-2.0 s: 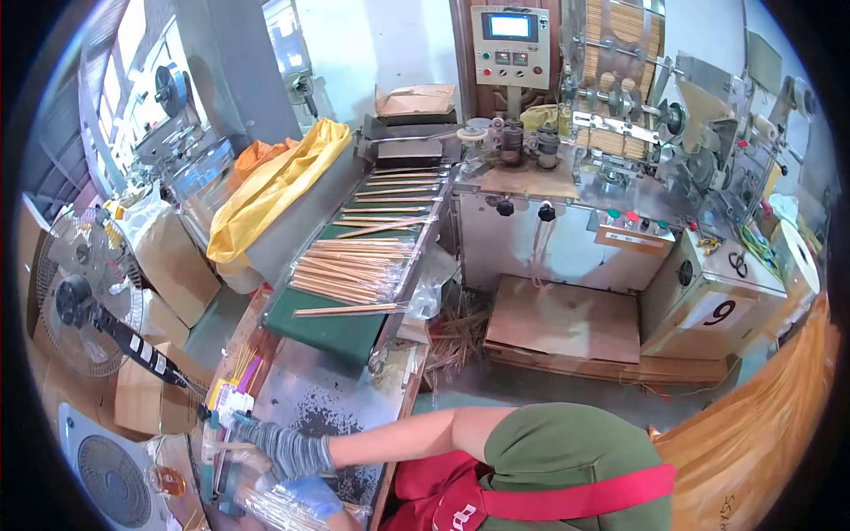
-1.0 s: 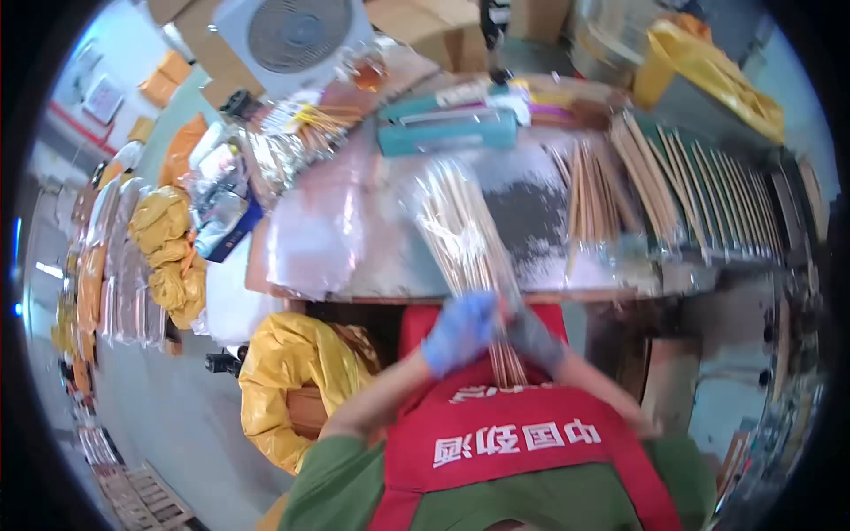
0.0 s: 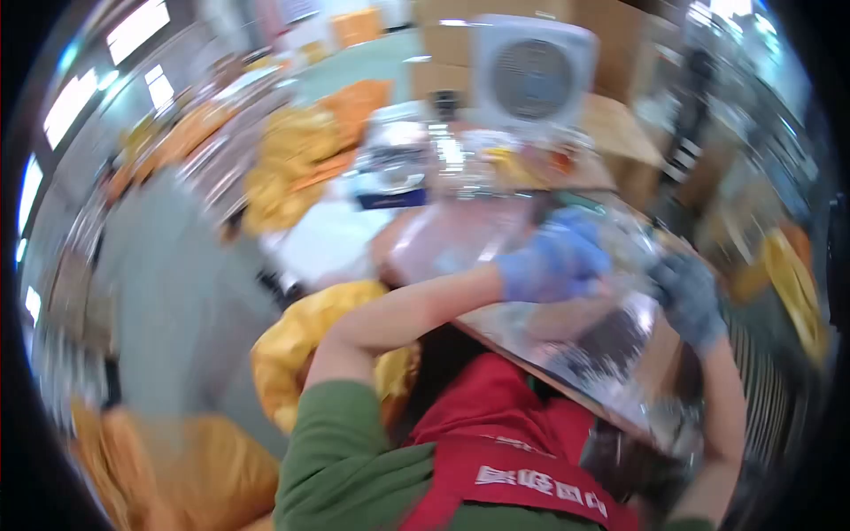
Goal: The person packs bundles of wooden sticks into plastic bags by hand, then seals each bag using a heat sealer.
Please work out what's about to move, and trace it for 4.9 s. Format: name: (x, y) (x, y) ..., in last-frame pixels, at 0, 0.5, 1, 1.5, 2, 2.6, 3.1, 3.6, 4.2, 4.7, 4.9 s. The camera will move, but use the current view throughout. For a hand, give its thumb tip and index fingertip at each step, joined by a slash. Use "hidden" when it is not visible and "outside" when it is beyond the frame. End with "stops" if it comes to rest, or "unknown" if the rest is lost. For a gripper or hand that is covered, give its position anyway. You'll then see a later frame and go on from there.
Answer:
clear plastic bag of wooden sticks: (591, 289) (593, 306) (587, 293) (570, 281) (569, 283) (541, 308) (322, 390) (315, 395) hidden hidden hidden
yellow woven sack with rolled rim: (332, 356) (332, 356) (332, 356) (332, 356) (332, 356) (332, 356) (317, 381) (321, 390) (344, 382) hidden hidden
left hand: (598, 280)/(594, 274) (619, 263)/(618, 257) (601, 251)/(606, 260) (585, 232)/(588, 239) (588, 233)/(591, 237) (441, 331)/(398, 292) (272, 426)/(270, 416) (263, 429)/(265, 424) (388, 443)/(386, 437) (588, 334)/(586, 307) (659, 335)/(651, 307)
right hand: (658, 284)/(655, 273) (619, 292)/(628, 249) (648, 193)/(659, 200) (648, 226)/(652, 236) (648, 229)/(650, 236) (548, 340)/(551, 318) (305, 375)/(313, 379) (358, 327)/(362, 310) (462, 342)/(474, 311) (669, 432)/(681, 430) (681, 396)/(688, 393)

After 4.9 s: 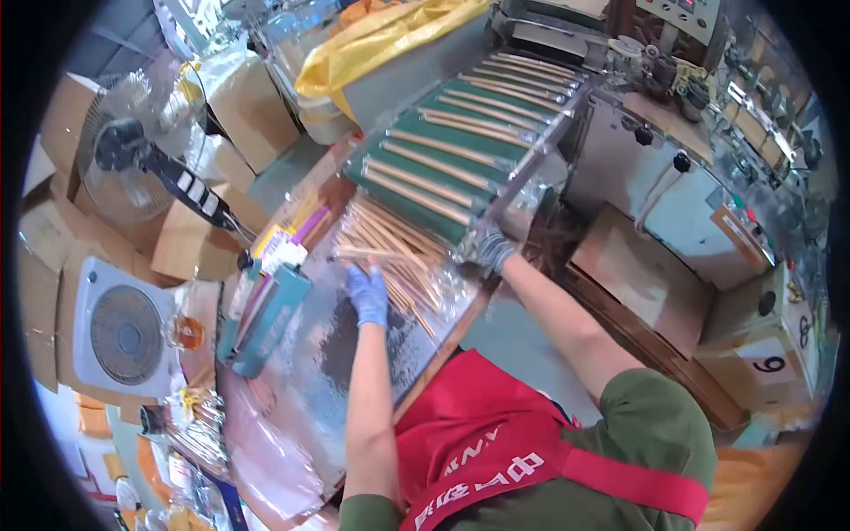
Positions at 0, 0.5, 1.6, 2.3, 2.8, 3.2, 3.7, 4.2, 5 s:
bundle of wrapped wooden sticks: (394, 252) (354, 361) (290, 387) (296, 389) (361, 445) (375, 443) (383, 432) (382, 438) (315, 384)
clear plastic bag: hidden hidden hidden hidden (262, 462) (283, 440) (288, 440) (277, 417) (315, 384)
left hand: (372, 263)/(342, 264) (366, 361)/(324, 368) (303, 401)/(280, 367) (333, 415)/(301, 383) (287, 464)/(279, 457) (275, 446)/(290, 445) (280, 478)/(279, 476) (309, 428)/(303, 420) (333, 434)/(323, 423)
right hand: (449, 244)/(451, 226) (411, 271)/(410, 263) (281, 399)/(258, 329) (313, 435)/(263, 362) (305, 423)/(309, 421) (305, 442)/(300, 431) (311, 431)/(291, 409) (311, 428)/(305, 430) (493, 85)/(511, 72)

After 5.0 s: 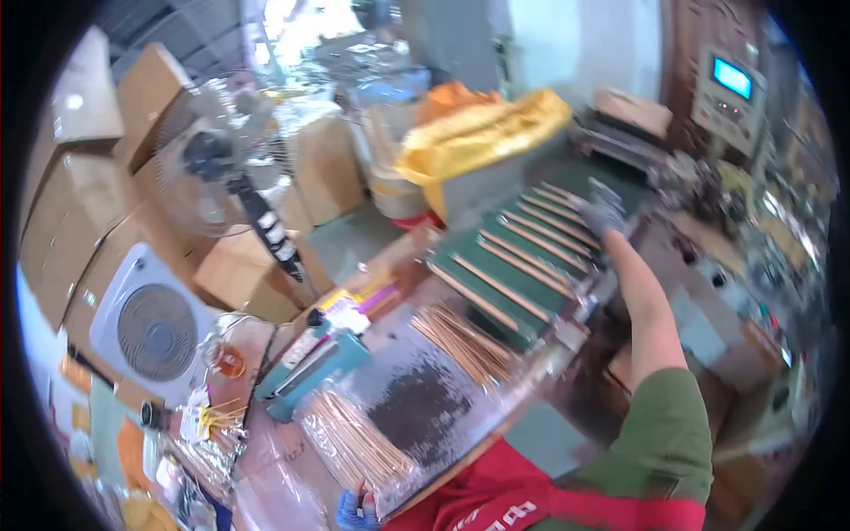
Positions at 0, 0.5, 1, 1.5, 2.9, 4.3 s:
clear plastic bag: (356, 446) (346, 446) (346, 446) (346, 446) (376, 459) (312, 452)
bundle of wrapped wooden sticks: (462, 345) (438, 359) (437, 455) (381, 416) hidden hidden
left hand: (370, 495)/(361, 483) (400, 367)/(375, 376) (420, 418)/(411, 404) (419, 436)/(400, 408) (311, 453)/(306, 444) (240, 491)/(217, 483)
right hand: (573, 205)/(588, 192) (431, 351)/(438, 326) (416, 427)/(410, 414) (372, 450)/(368, 389) (339, 481)/(337, 461) (310, 406)/(304, 404)

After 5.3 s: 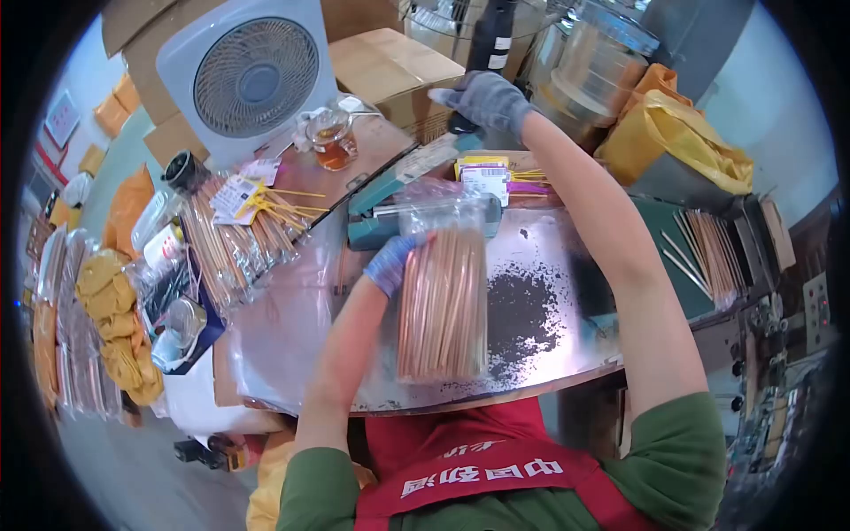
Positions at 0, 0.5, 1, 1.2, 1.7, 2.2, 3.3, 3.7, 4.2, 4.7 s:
teal heat sealer lever with black knob: (412, 163) (426, 198) (421, 187) stops
yellow woven sack with rolled rim: (286, 481) (286, 481) (286, 481) (286, 481) outside outside hidden hidden hidden outside
clear plastic bag: (444, 289) (417, 296) (432, 301) (401, 361) outside hidden hidden hidden hidden hidden
bundle of wrapped wooden sticks: hidden hidden hidden hidden (527, 365) (527, 365) (506, 343) (487, 345) (500, 331) (504, 363)
left hand: (427, 236)/(439, 235) (404, 232)/(412, 234) (404, 245)/(412, 238) (390, 407)/(380, 346) outside (285, 488)/(288, 481) (475, 339)/(445, 303) (486, 334)/(442, 302) (470, 309)/(427, 290) (513, 363)/(497, 325)
right hand: (432, 89)/(462, 102) (489, 165)/(497, 173) (480, 287)/(472, 263) (438, 383)/(425, 338) (301, 483)/(290, 463) (293, 493)/(273, 459) (516, 415)/(504, 397) (710, 258)/(720, 255) (569, 273)/(572, 269) (492, 342)/(489, 306)

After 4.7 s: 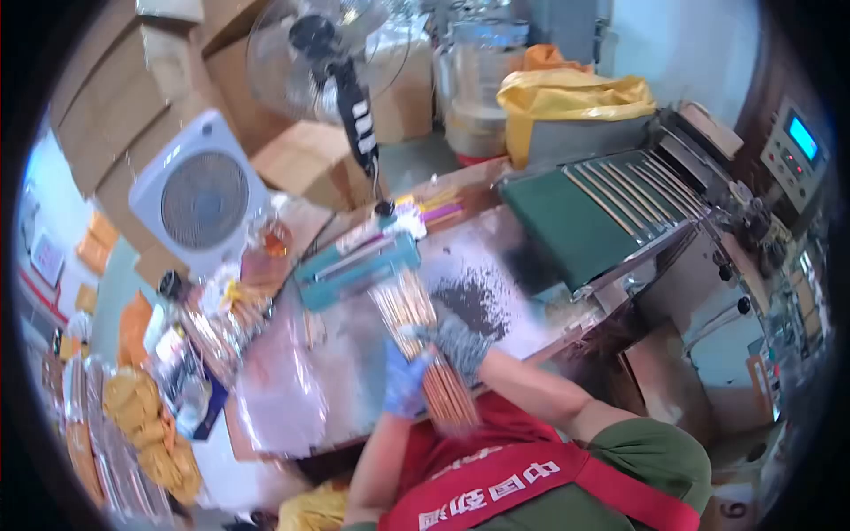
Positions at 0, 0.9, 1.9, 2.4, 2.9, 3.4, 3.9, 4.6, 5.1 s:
bundle of wrapped wooden sticks: (425, 352) (429, 408) (432, 422) (438, 416) (428, 417) (443, 389) (414, 325) stops
clear plastic bag: hidden (275, 395) (328, 373) (329, 366) (317, 368) (419, 372) (414, 325) stops
bundle of wrapped wooden sticks: hidden hidden (522, 270) (522, 270) (522, 270) (522, 270) (522, 270) (500, 287) (452, 294)
left hand: (432, 350)/(410, 323) (322, 399)/(319, 389) (338, 379)/(347, 379) (341, 387)/(343, 378) (316, 381)/(318, 381) (454, 417)/(463, 411) (424, 469)/(395, 442) (469, 257)/(460, 257) (465, 289)/(433, 268)
right hand: (408, 337)/(404, 312) (405, 354)/(402, 349) (367, 379)/(360, 371) (376, 372)/(368, 356) (377, 370)/(367, 356) (461, 401)/(450, 393) (491, 387)/(484, 379) (569, 301)/(569, 296) (466, 333)/(476, 306)

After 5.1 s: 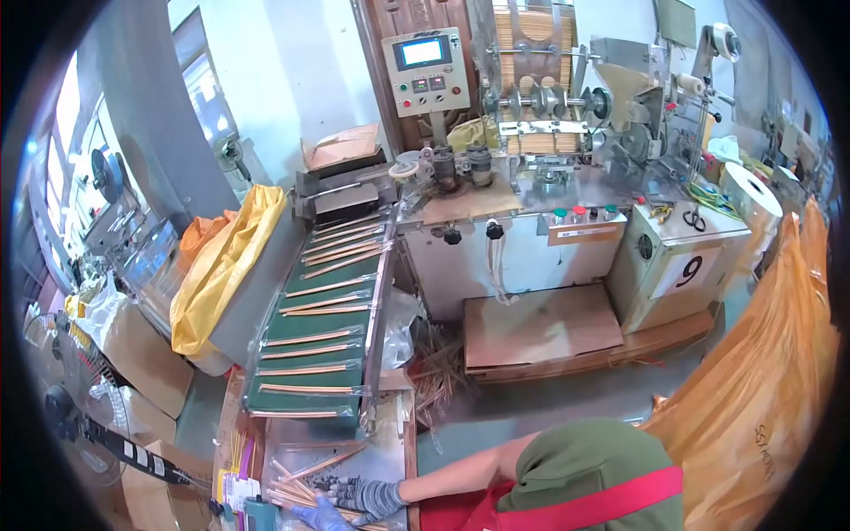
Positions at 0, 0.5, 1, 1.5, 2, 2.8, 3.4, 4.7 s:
bundle of wrapped wooden sticks: (319, 502) (325, 510) (325, 509) (325, 511) (326, 512) (334, 513) (343, 499) (431, 530)
left hand: (317, 493)/(287, 504) (318, 500)/(285, 512) (318, 503)/(286, 513) (318, 503)/(288, 515) (318, 504)/(288, 515) (321, 505)/(288, 517) (299, 487)/(286, 493) outside
right hand: (354, 519)/(334, 500) (352, 517)/(336, 503) (350, 518)/(335, 504) (351, 521)/(335, 509) (354, 520)/(339, 509) (296, 308)/(292, 277) (298, 476)/(289, 448) outside

